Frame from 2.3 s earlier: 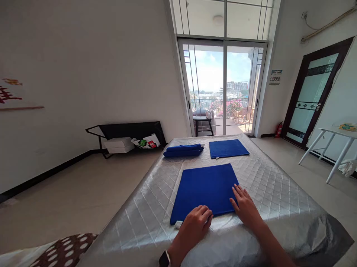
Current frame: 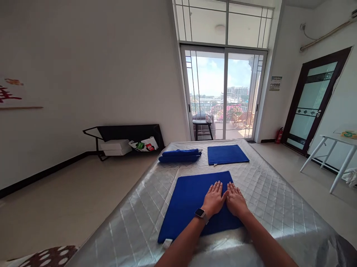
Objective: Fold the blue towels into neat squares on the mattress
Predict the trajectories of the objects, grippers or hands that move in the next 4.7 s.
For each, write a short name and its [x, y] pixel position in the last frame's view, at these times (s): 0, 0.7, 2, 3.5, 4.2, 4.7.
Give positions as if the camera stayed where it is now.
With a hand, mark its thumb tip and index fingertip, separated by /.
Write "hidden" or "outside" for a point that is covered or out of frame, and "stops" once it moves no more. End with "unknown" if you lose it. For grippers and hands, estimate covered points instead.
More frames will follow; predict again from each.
blue towel with white tag: [201, 203] [201, 203] [201, 203] [205, 202] [203, 198] [203, 195]
left hand: [228, 191]/[224, 183] [184, 190]/[178, 184] [186, 185]/[180, 179] [170, 240]/[175, 230] [165, 241]/[170, 235] [164, 228]/[168, 225]
right hand: [226, 193]/[227, 183] [222, 180]/[225, 173] [221, 178]/[224, 172] [241, 226]/[232, 221] [239, 206]/[235, 209] [240, 205]/[237, 203]

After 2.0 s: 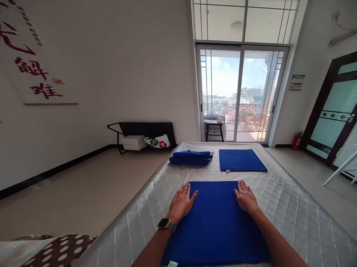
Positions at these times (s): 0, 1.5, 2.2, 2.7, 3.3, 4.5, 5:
blue towel with white tag: [215, 217] [217, 220] [216, 216] [218, 214] [239, 263] [243, 151] [241, 159]
left hand: [196, 192]/[190, 184] [176, 262]/[182, 249] [170, 265]/[176, 256] [169, 249]/[175, 244] outside/[166, 252] [224, 160]/[224, 161] [221, 170]/[223, 172]
right hand: [236, 190]/[238, 182] [264, 263]/[251, 252] [262, 235]/[256, 236] [265, 236]/[259, 231] [320, 248]/[303, 235] [268, 157]/[263, 156] [268, 172]/[263, 173]

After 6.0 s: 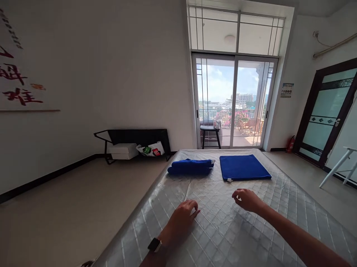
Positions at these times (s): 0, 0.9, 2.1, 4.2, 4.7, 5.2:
blue towel with white tag: [190, 167] [196, 191] [200, 215] [222, 181] [222, 232] [225, 235]
left hand: [197, 209]/[197, 212] [190, 197]/[193, 195] [220, 236]/[228, 226] unknown
right hand: [238, 198]/[231, 200] [213, 191]/[206, 182] [232, 224]/[226, 230] [347, 172]/[337, 170] [330, 252]/[322, 252] [318, 244]/[309, 240]

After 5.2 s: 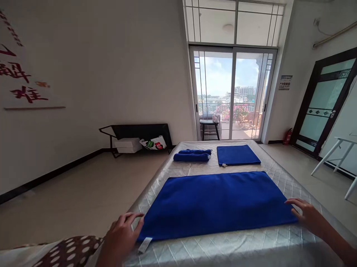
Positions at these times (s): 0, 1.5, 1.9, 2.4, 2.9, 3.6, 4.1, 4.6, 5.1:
left hand: [141, 217]/[144, 215] [181, 183]/[179, 176] stops
right hand: [287, 206]/[282, 205] [253, 173]/[254, 168] [206, 182]/[208, 175] [259, 174]/[262, 170] [226, 177]/[226, 171] [255, 174]/[257, 169] [236, 175]/[236, 168] [226, 183]/[227, 177] [222, 185]/[223, 177]

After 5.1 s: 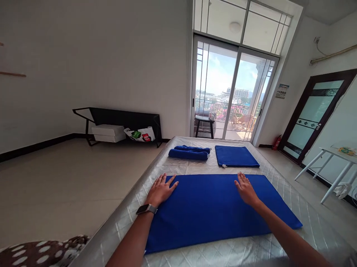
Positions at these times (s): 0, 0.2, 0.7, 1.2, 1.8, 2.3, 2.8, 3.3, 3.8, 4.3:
left hand: [176, 182]/[174, 174] [176, 182]/[173, 174] [176, 183]/[174, 174] [176, 182]/[174, 174] [175, 183]/[173, 175] [175, 183]/[173, 174] [175, 183]/[173, 175] [172, 182]/[169, 174] [205, 189]/[205, 182] [182, 185]/[180, 177]
right hand: [222, 187]/[223, 179] [201, 198]/[205, 185] [255, 202]/[256, 196] [237, 191]/[238, 180] [243, 180]/[243, 173] [255, 178]/[252, 171] [230, 182]/[230, 175] [257, 179]/[259, 174] stops

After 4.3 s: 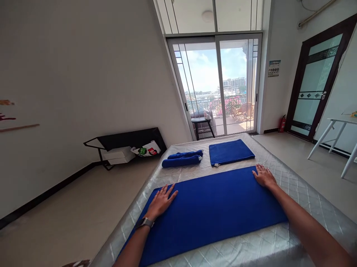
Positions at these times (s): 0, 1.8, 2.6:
left hand: [177, 192]/[176, 185] [156, 203]/[153, 196] [163, 187]/[158, 183]

